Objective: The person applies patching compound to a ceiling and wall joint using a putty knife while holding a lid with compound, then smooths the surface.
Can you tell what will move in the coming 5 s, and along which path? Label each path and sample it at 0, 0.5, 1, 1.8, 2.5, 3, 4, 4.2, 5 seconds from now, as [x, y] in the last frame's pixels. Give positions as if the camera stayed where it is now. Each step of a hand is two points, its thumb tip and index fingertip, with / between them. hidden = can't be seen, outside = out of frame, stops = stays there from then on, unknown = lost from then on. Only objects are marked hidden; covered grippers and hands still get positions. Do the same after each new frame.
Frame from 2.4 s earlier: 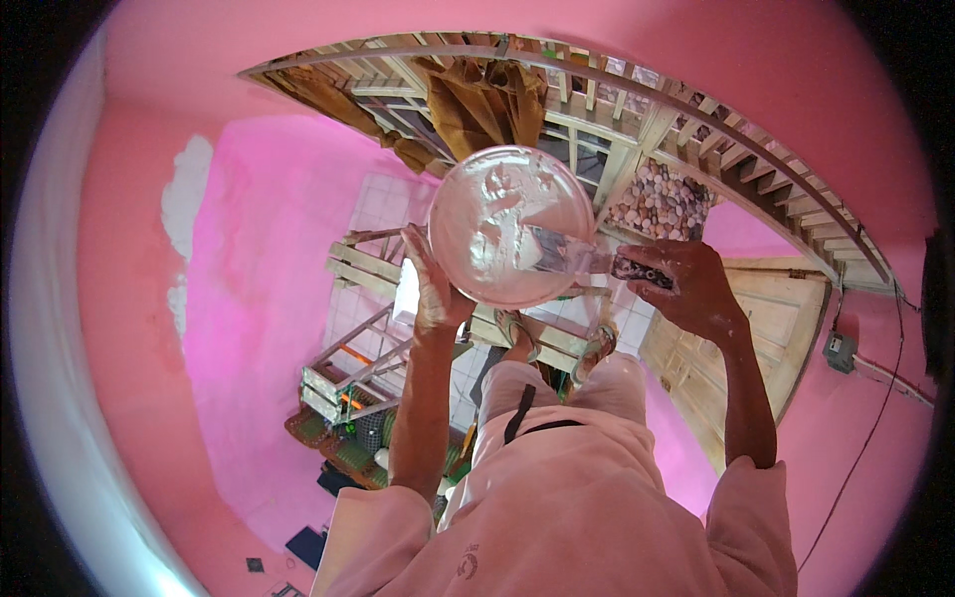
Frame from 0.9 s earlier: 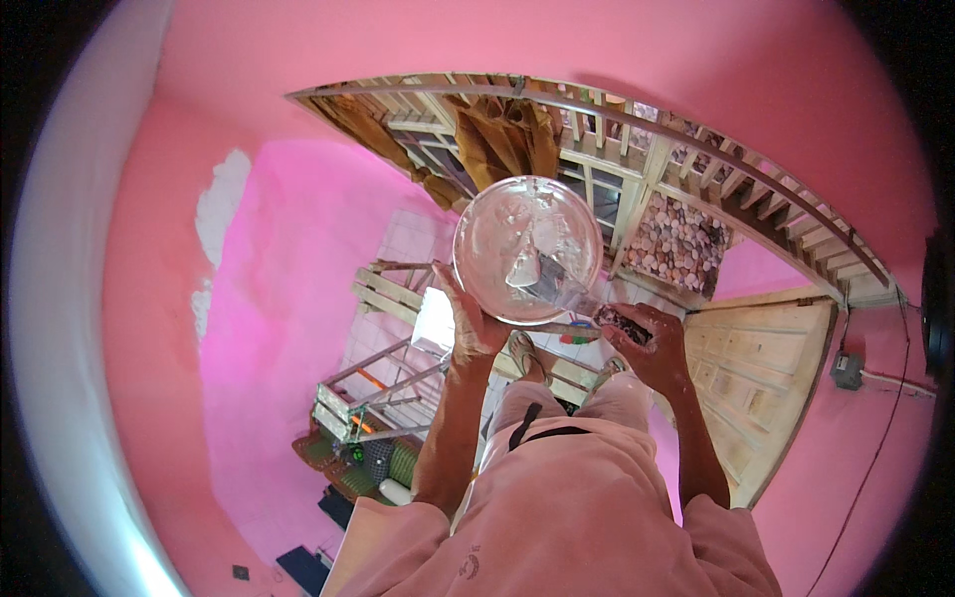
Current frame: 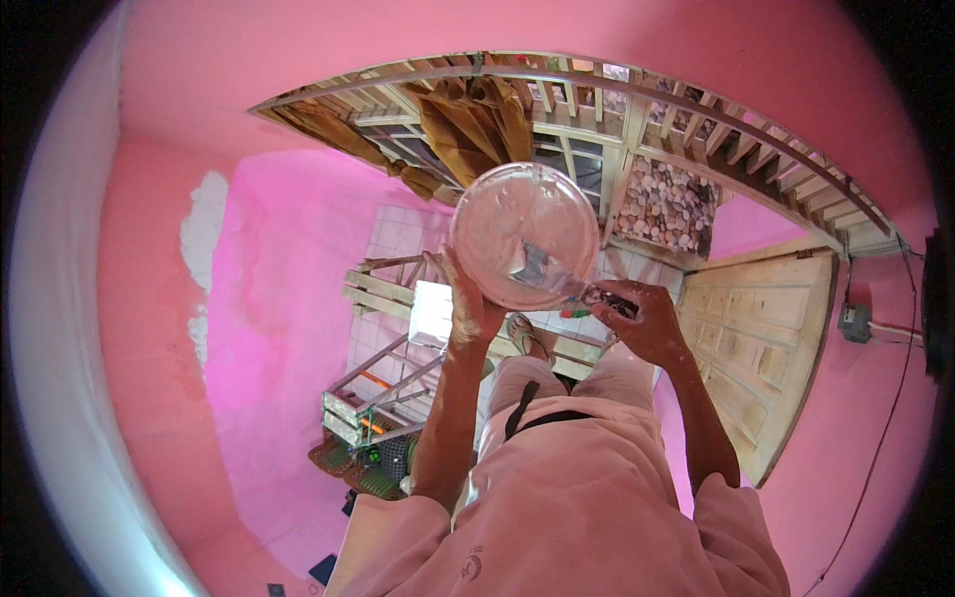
round plastic lid with compound: [525, 236] [531, 236] [492, 247] [423, 303] [420, 309] [418, 308] [416, 307] [414, 307] [408, 310]
putty knife with dark handle: [576, 288] [571, 291] [551, 210] hidden hidden hidden hidden hidden hidden
left hand: [442, 251]/[479, 226] [449, 245]/[493, 224] [421, 264]/[461, 235] [359, 334]/[395, 299] [355, 345]/[391, 309] unknown
right hand: [598, 310]/[601, 286] [594, 317]/[596, 300] [583, 270]/[569, 237] unknown

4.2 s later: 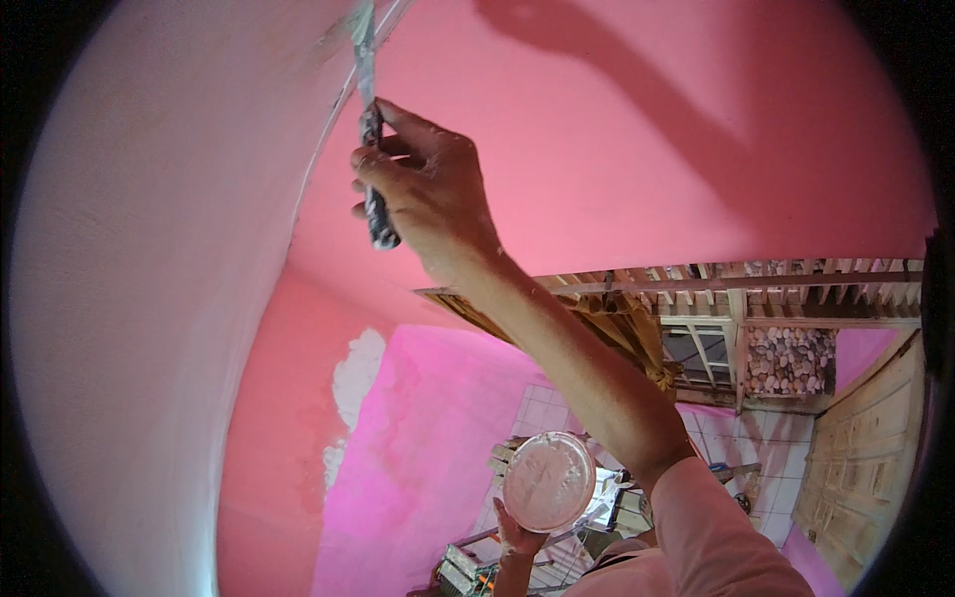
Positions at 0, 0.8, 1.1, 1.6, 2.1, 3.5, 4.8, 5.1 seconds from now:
putty knife with dark handle: [370, 122] [379, 127] [336, 221] [445, 91] [342, 114] [435, 111] [355, 127] [387, 162]
right hand: [358, 161]/[373, 118] [372, 160]/[379, 124] [352, 265]/[338, 214] [429, 122]/[439, 86] [329, 153]/[353, 104] [424, 150]/[434, 108] [348, 167]/[355, 118] [384, 200]/[388, 146]

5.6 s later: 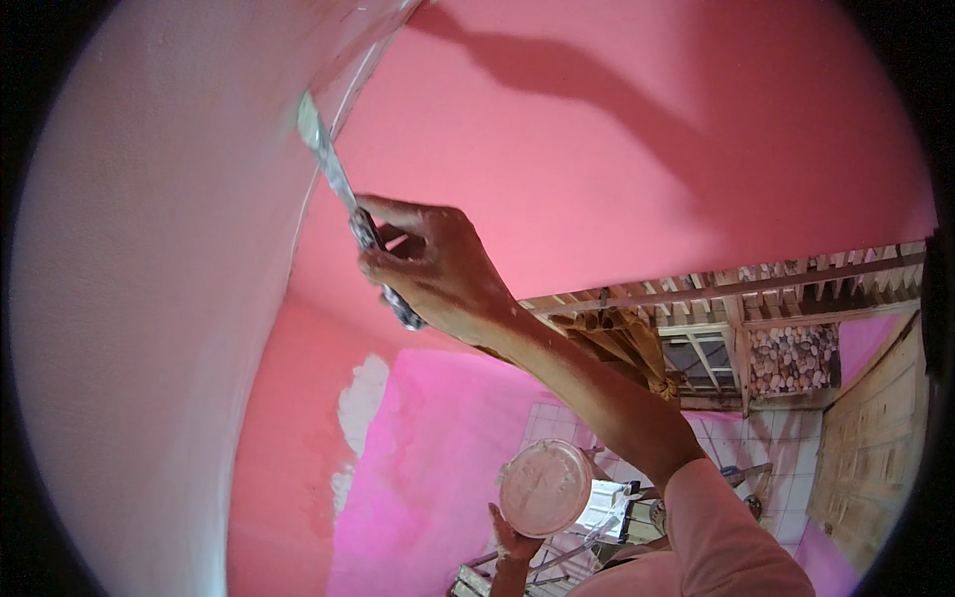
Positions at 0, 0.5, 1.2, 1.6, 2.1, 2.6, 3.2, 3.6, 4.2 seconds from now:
round plastic lid with compound: [544, 487] [544, 486] [554, 483] [557, 481] [551, 485] [554, 485] [559, 485] [575, 446] [640, 390]
putty knife with dark handle: [358, 216] [378, 157] [360, 188] [426, 228] [406, 79] [366, 177] [362, 147] [575, 331] [704, 413]
right hand: [371, 257]/[360, 198] [379, 193]/[372, 160] [359, 233]/[357, 180] [419, 285]/[423, 219] [381, 116]/[407, 68] [361, 214]/[389, 132] [380, 198]/[379, 120] [597, 372]/[588, 332] [720, 450]/[717, 420]

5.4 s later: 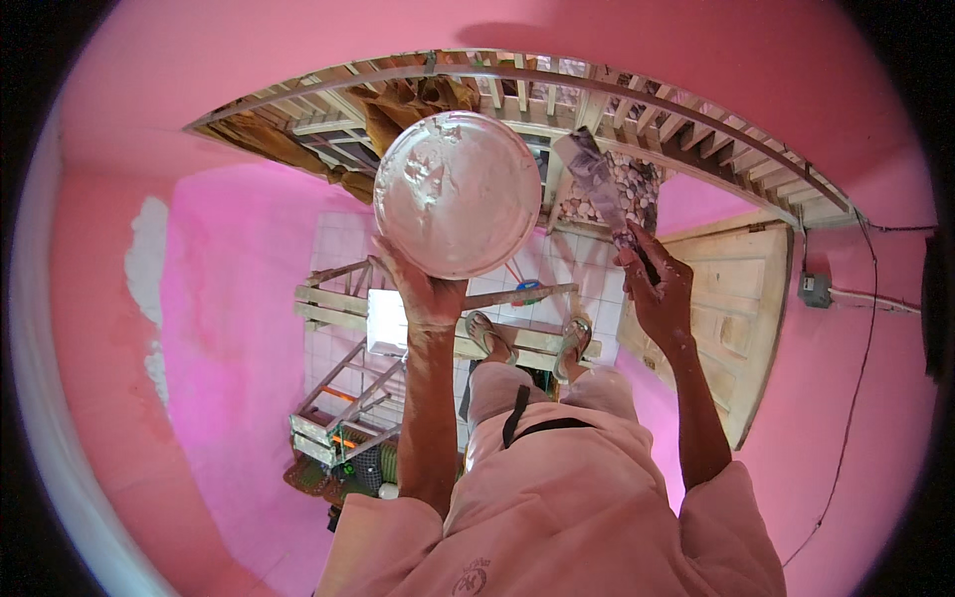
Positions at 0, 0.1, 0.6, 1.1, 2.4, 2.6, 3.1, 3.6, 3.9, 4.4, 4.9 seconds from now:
round plastic lid with compound: [457, 196] [458, 196] [456, 201] [459, 199] [482, 224] [482, 225] [479, 231] [470, 228] [467, 230] [473, 236] [485, 232]
putty knife with dark handle: [615, 216] [611, 224] [584, 216] [550, 261] [538, 253] [539, 257] [533, 260] [523, 264] [520, 267] [525, 269] [539, 265]
left hand: [375, 236]/[411, 198] [373, 236]/[411, 198] [373, 237]/[408, 204] [384, 229]/[419, 201] [403, 242]/[444, 219] [400, 243]/[441, 221] [400, 245]/[439, 225] [396, 240]/[432, 222] [395, 245]/[427, 226] [411, 256]/[427, 232] [402, 244]/[445, 226]
right hand: [628, 251]/[631, 225] [627, 258]/[629, 232] [609, 251]/[610, 225] [566, 294]/[571, 271] [649, 354]/[660, 339] [642, 490]/[644, 490] [647, 521]/[646, 524] [629, 538]/[628, 540] [624, 539]/[623, 541] [640, 522]/[642, 523] [654, 490]/[657, 488]

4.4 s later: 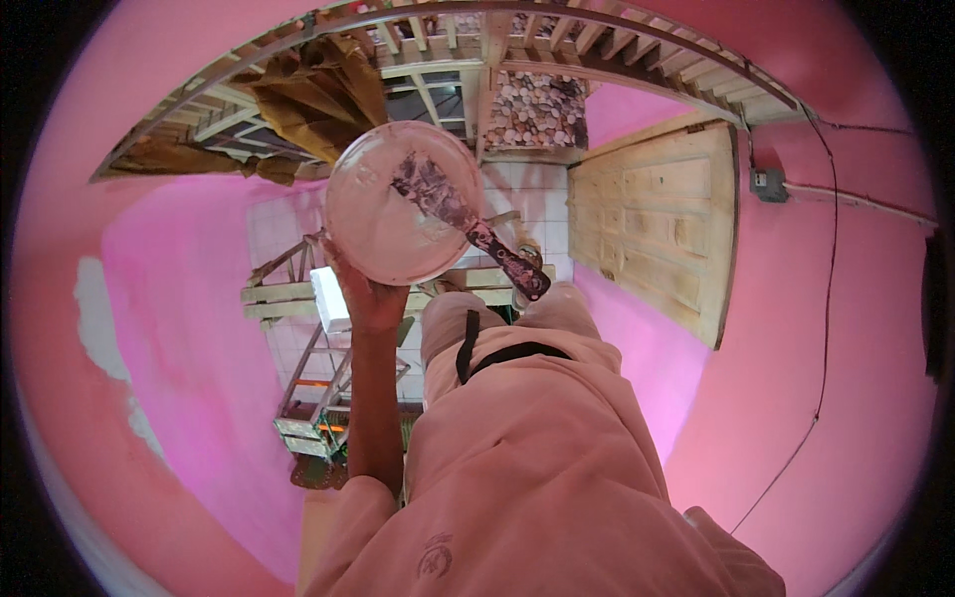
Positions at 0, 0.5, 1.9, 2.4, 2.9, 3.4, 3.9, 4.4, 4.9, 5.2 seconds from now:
round plastic lid with compound: [404, 203] [417, 195] [414, 206] [412, 212] [420, 221] [427, 229] [419, 224] [402, 214] [452, 231] [436, 214]
putty knife with dark handle: [470, 224] [485, 217] [459, 219] [530, 184] [523, 185] [480, 262] [489, 238] [522, 253] [518, 239] [510, 243]
left hand: [343, 245]/[354, 211] [330, 235]/[372, 199] [333, 242]/[377, 200] [322, 254]/[361, 212] unknown
right hand: [644, 439]/[645, 439] [649, 405]/[652, 402] [504, 270]/[485, 221] [584, 225]/[559, 189] [573, 226]/[552, 189] [547, 283]/[510, 249] [555, 274]/[527, 236] [561, 265]/[542, 260] [555, 258]/[538, 240] [565, 283]/[548, 245]

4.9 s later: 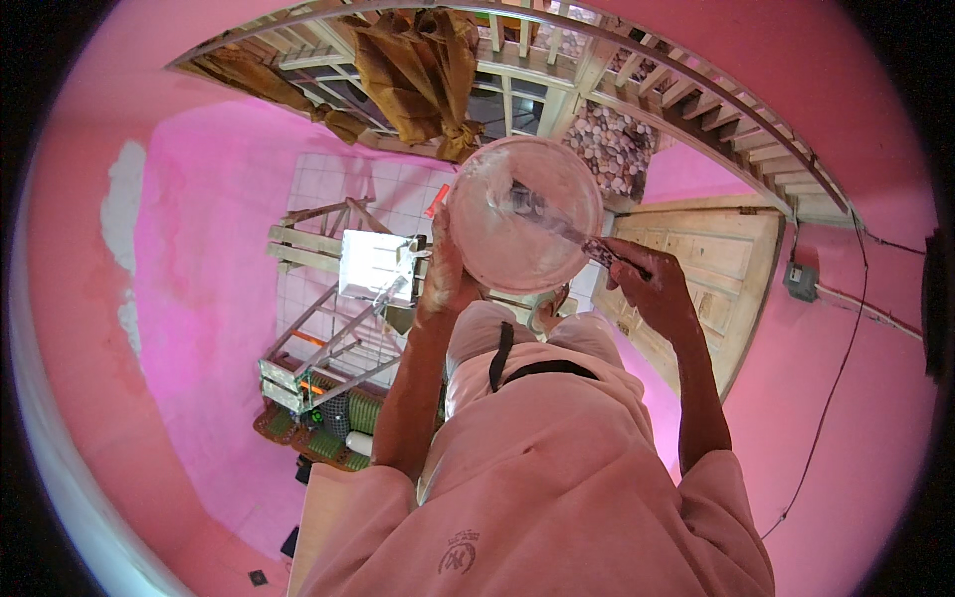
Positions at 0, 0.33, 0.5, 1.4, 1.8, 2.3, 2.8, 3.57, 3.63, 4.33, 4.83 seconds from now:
round plastic lid with compound: [524, 213] [513, 195] [512, 191] [509, 190] [508, 189] [519, 206] [554, 172] [613, 116] [628, 104] [462, 128] [463, 183]
putty knife with dark handle: [582, 240] [576, 240] [581, 238] [605, 242] [586, 260] [582, 263] [584, 263] [682, 206] [703, 203] hidden hidden
left hand: [435, 206]/[478, 186] [424, 200]/[468, 178] [422, 199]/[466, 177] [420, 201]/[459, 175] [414, 205]/[453, 176] [430, 209]/[467, 184] unknown
right hand: [612, 266]/[599, 248] [614, 293]/[611, 251] [612, 295]/[614, 248] [630, 282]/[627, 257] [623, 293]/[605, 284] [615, 287]/[594, 283] [614, 289]/[600, 268] [706, 256]/[677, 234] [726, 251]/[696, 223] unknown

